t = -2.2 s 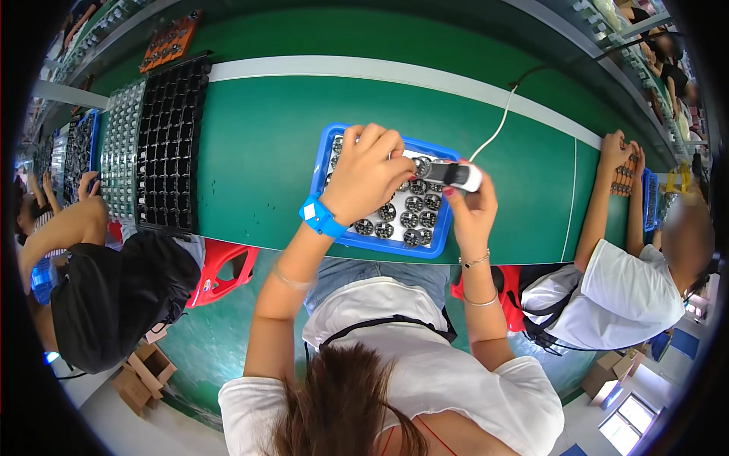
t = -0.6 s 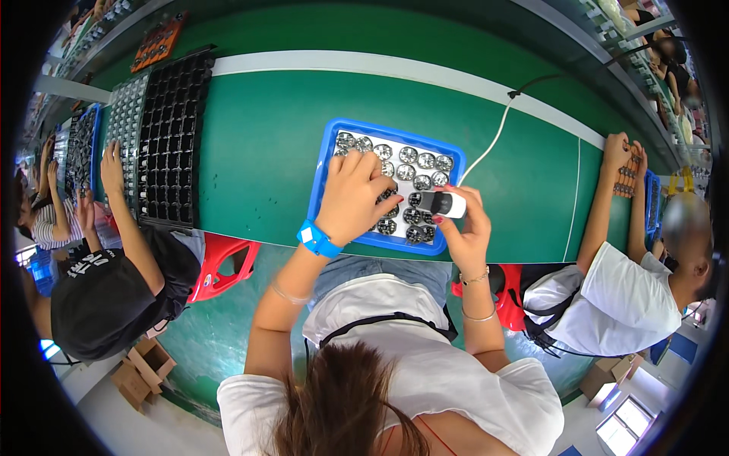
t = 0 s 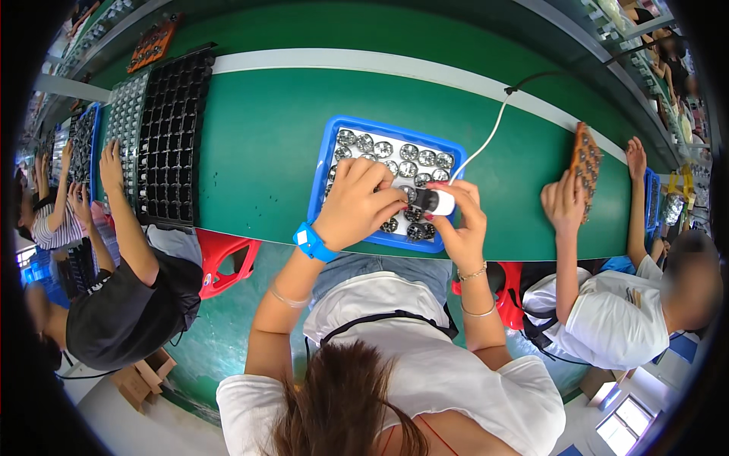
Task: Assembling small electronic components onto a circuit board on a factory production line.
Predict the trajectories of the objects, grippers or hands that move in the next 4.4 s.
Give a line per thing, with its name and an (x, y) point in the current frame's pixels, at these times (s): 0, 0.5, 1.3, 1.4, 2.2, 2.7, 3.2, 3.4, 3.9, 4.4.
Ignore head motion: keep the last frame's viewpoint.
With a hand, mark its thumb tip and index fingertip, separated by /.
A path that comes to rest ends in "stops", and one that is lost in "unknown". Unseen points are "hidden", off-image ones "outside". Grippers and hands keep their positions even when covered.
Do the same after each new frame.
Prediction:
white and black corded tester: (435, 202) (438, 221) (451, 225) (446, 230) (463, 219) (408, 237) (411, 235) (411, 236) (451, 214) (418, 218)
left hand: (401, 208)/(402, 198) (386, 217)/(390, 210) (395, 231)/(393, 218) (392, 237)/(388, 223) (389, 245)/(390, 237) (376, 240)/(371, 229) (379, 241)/(376, 232) (381, 244)/(378, 235) (377, 244)/(373, 233) (375, 221)/(373, 213)
right hand: (432, 214)/(439, 185) (429, 236)/(439, 208) (439, 238)/(454, 210) (436, 243)/(447, 215) (448, 232)/(460, 205) (408, 247)/(410, 224) (406, 246)/(409, 221) (405, 246)/(409, 222) (440, 228)/(458, 200) (421, 228)/(426, 203)

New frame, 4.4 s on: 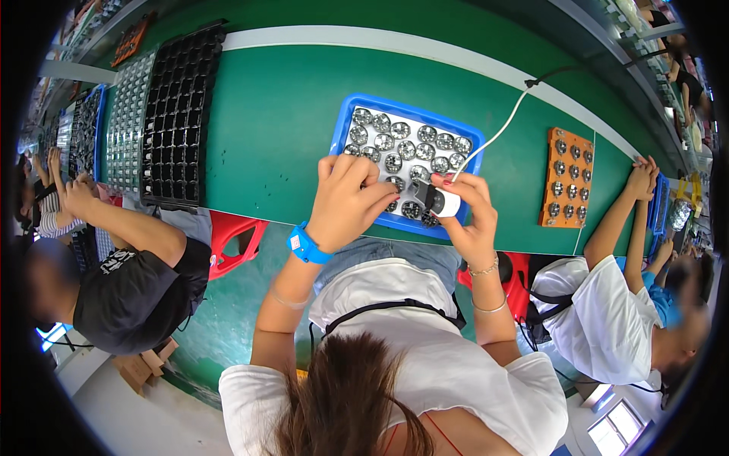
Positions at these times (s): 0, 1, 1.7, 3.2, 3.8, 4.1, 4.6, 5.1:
white and black corded tester: (436, 199) (442, 181) (470, 168) (449, 149) (457, 139) (429, 137) (457, 139) (429, 164)
left hand: (393, 201)/(391, 193) (387, 174)/(390, 165) (395, 184)/(396, 174) (416, 153)/(418, 146) (379, 136)/(378, 125) (387, 137)/(388, 129) (387, 136)/(388, 127) (392, 166)/(393, 157)
right hand: (438, 210)/(445, 185) (441, 197)/(451, 170) (463, 183)/(482, 158) (446, 165)/(452, 137) (452, 155)/(465, 129) (431, 155)/(436, 126) (450, 152)/(467, 128) (430, 178)/(436, 150)

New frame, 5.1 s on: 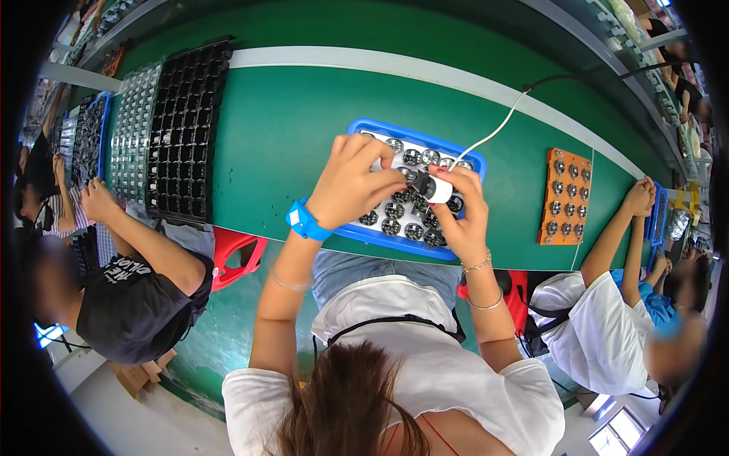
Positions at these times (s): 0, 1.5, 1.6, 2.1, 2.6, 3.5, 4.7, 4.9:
white and black corded tester: (433, 187) (445, 198) (451, 200) (424, 213) (429, 212) (425, 226) stops
left hand: (398, 189)/(399, 180) (387, 199)/(388, 189) (382, 195)/(382, 186) (376, 209)/(375, 200) (382, 218)/(384, 210) (380, 240)/(378, 231) (391, 236)/(392, 229) (393, 237)/(394, 228)
right hand: (434, 200)/(440, 174) (431, 214)/(442, 191) (442, 213)/(460, 190) (424, 224)/(429, 200) (425, 225)/(436, 200) (424, 239)/(428, 214) stops

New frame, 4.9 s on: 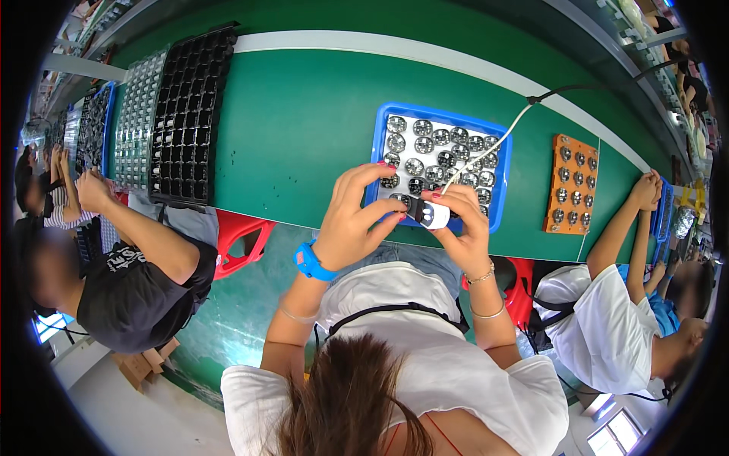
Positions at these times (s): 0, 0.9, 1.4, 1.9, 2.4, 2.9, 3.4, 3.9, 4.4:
white and black corded tester: (429, 213) (429, 198) (445, 183) (424, 173) (464, 162) (449, 161) (452, 158) (439, 138) (506, 145)
left hand: (397, 218)/(398, 209) (396, 199)/(395, 193) (394, 182)/(388, 172) (391, 178)/(393, 171) (394, 173)/(389, 166) (404, 165)/(401, 161) (408, 165)/(407, 159) (402, 143)/(403, 137) (398, 142)/(400, 132)
right hand: (429, 225)/(432, 199) (428, 210)/(431, 184) (443, 198)/(453, 171) (429, 190)/(428, 161) (458, 176)/(474, 149) (448, 175)/(454, 150) (450, 171)/(460, 146) (441, 154)/(447, 127) (507, 159)/(521, 137)

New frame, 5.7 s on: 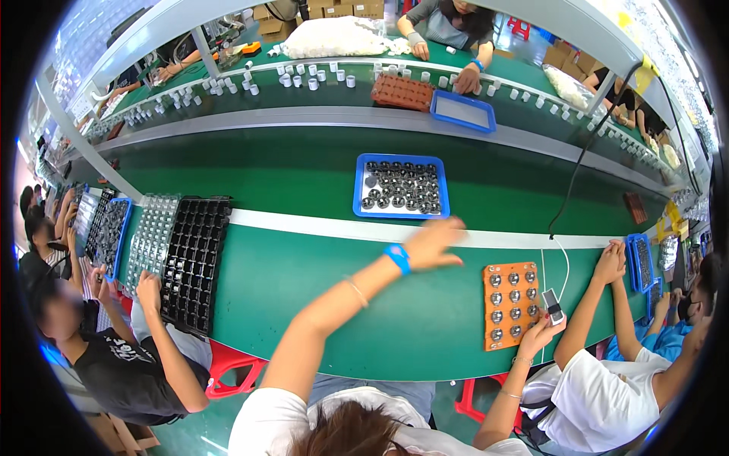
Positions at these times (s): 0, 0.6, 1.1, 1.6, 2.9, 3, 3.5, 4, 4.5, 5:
white and black corded tester: (552, 307) (483, 281) (436, 279) (400, 310) (439, 302) (446, 303) (444, 308) (464, 308) (482, 314) (457, 332)
orange fixture board with components: (511, 306) (422, 324) (386, 324) (395, 322) stops
small round circuit component: hidden hidden hidden hidden hidden hidden (419, 304) (436, 303) (440, 305) (446, 305)
left hand: (457, 262)/(461, 232) (383, 338)/(386, 328) (359, 304)/(359, 294) (376, 318)/(377, 303) (392, 308)/(397, 286) (400, 310)/(407, 289) (418, 314)/(427, 291) (431, 310)/(443, 292) (432, 316)/(442, 296) (435, 337)/(440, 321)
right hand: (547, 317)/(559, 312) (487, 291)/(495, 278) (439, 291)/(449, 272) (404, 316)/(409, 295) (437, 310)/(444, 291) (447, 311)/(454, 291) (443, 314)/(449, 294) (464, 314)/(471, 296) (484, 322)/(490, 303) (453, 338)/(457, 321)

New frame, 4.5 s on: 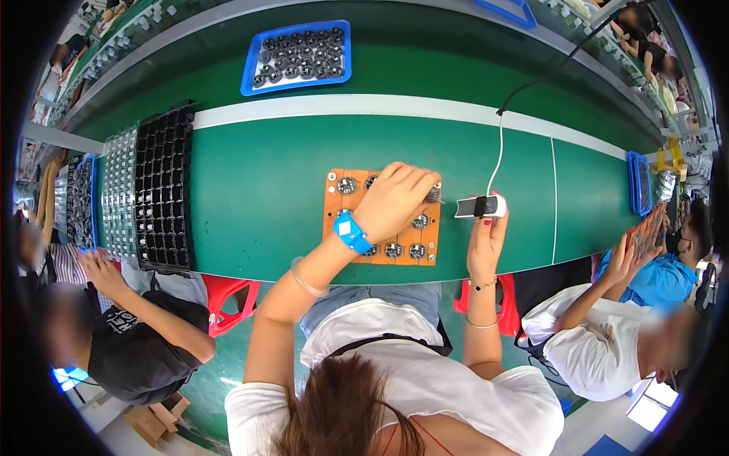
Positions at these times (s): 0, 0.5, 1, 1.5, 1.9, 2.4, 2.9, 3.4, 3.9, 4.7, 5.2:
white and black corded tester: (482, 206) (454, 227) (459, 222) (449, 218) (414, 221) (428, 212) (387, 219) (417, 229) (392, 247) (416, 245) (416, 246)
small round circuit component: hidden (346, 215) hidden hidden hidden hidden (361, 215) (350, 210) stops
left hand: (425, 207)/(436, 183) (429, 233)/(435, 214) (402, 229)/(409, 204) (408, 232)/(411, 201) (384, 227)/(386, 201) (371, 226)/(374, 187) (363, 229)/(359, 202) (347, 228)/(339, 204) (358, 253)/(353, 236) (380, 255)/(379, 234) (384, 254)/(381, 231)
right hand: (484, 216)/(489, 193) (450, 234)/(454, 213) (456, 231)/(459, 209) (448, 229)/(455, 202) (414, 230)/(417, 207) (430, 223)/(436, 195) (389, 229)/(388, 206) (415, 239)/(420, 213) (395, 256)/(394, 233) (416, 255)/(420, 232) (417, 256)/(421, 230)

